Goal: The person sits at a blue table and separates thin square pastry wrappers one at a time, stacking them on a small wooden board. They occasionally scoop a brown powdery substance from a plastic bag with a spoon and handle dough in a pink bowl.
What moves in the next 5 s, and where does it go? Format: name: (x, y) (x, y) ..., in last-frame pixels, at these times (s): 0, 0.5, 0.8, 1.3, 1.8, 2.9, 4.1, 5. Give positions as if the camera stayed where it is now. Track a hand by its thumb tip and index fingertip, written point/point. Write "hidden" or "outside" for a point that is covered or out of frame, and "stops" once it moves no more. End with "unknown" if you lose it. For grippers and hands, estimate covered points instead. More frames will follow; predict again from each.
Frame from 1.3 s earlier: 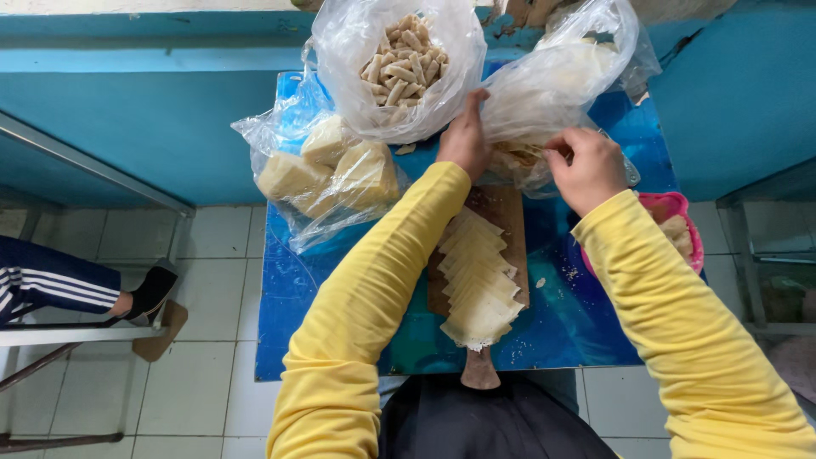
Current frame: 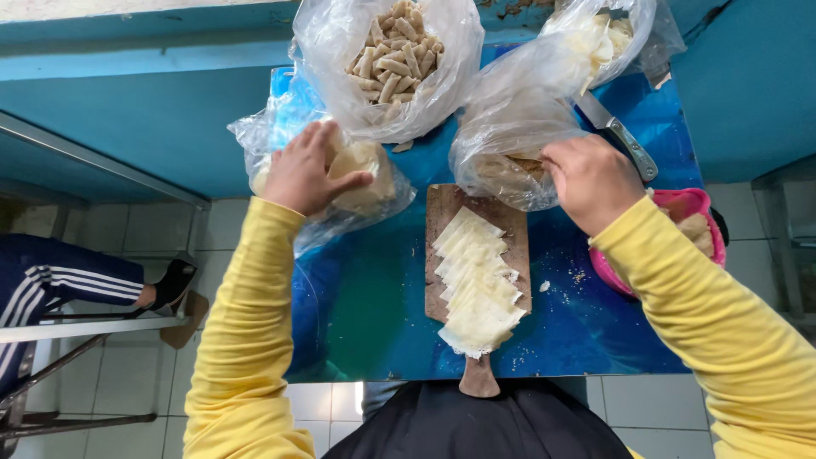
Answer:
clear plastic bag of pastry wrapper stacks: (334, 176) (329, 180) (329, 183) (331, 240) (304, 237) stops
plastic bag of small rolled pastries: (390, 61) (390, 61) (390, 61) (390, 61) (389, 61) (382, 94) stops
plastic bag of brown powder: (516, 140) (516, 140) (516, 140) (516, 140) (516, 140) (524, 132) (529, 140) (540, 144)
small spoon: (529, 158) (534, 157) (546, 148) (545, 152) (565, 157) (556, 159) (538, 182) (545, 168)
left hand: (370, 173)/(326, 119) (372, 156)/(327, 114) (370, 168)/(342, 133) (361, 217)/(326, 174) (357, 136)/(373, 130) (485, 192)/(489, 181) (540, 49)/(534, 29) (520, 167)/(553, 63)
right hand: (546, 164)/(544, 154) (549, 168)/(555, 153) (555, 154)/(561, 141) (541, 154)/(538, 144) (575, 145)/(575, 141) (571, 159)/(569, 150) (556, 200)/(547, 187) (573, 190)/(557, 171)

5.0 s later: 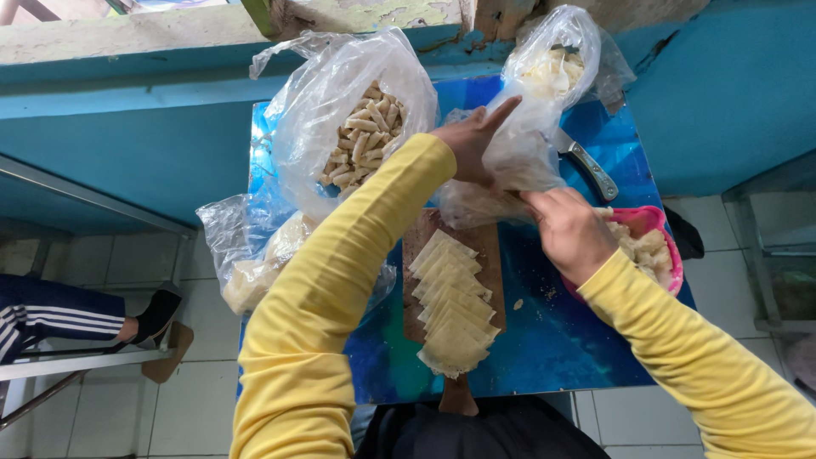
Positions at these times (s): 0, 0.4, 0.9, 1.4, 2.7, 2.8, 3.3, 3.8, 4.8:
plastic bag of brown powder: (510, 168) (531, 168) (520, 154) (516, 156) (522, 152) (519, 152) (512, 153) (512, 153) (524, 158)
small spoon: (513, 193) (540, 192) (529, 189) (532, 191) (540, 179) (541, 179) (540, 179) (548, 178) (489, 314)
left hand: (492, 191)/(517, 95) (517, 174)/(549, 96) (489, 198)/(505, 190) (491, 225)/(493, 211) (487, 187)/(501, 165) (477, 192)/(487, 167) (467, 447)/(484, 373) (476, 420)/(477, 371) (509, 121)/(518, 108)
right hand: (540, 212)/(524, 194) (559, 197)/(555, 186) (544, 190)/(540, 183) (545, 192)/(541, 182) (564, 169)/(554, 172) (573, 166)/(558, 171) (566, 166)/(554, 168) (592, 168)/(577, 170) (537, 308)/(514, 305)

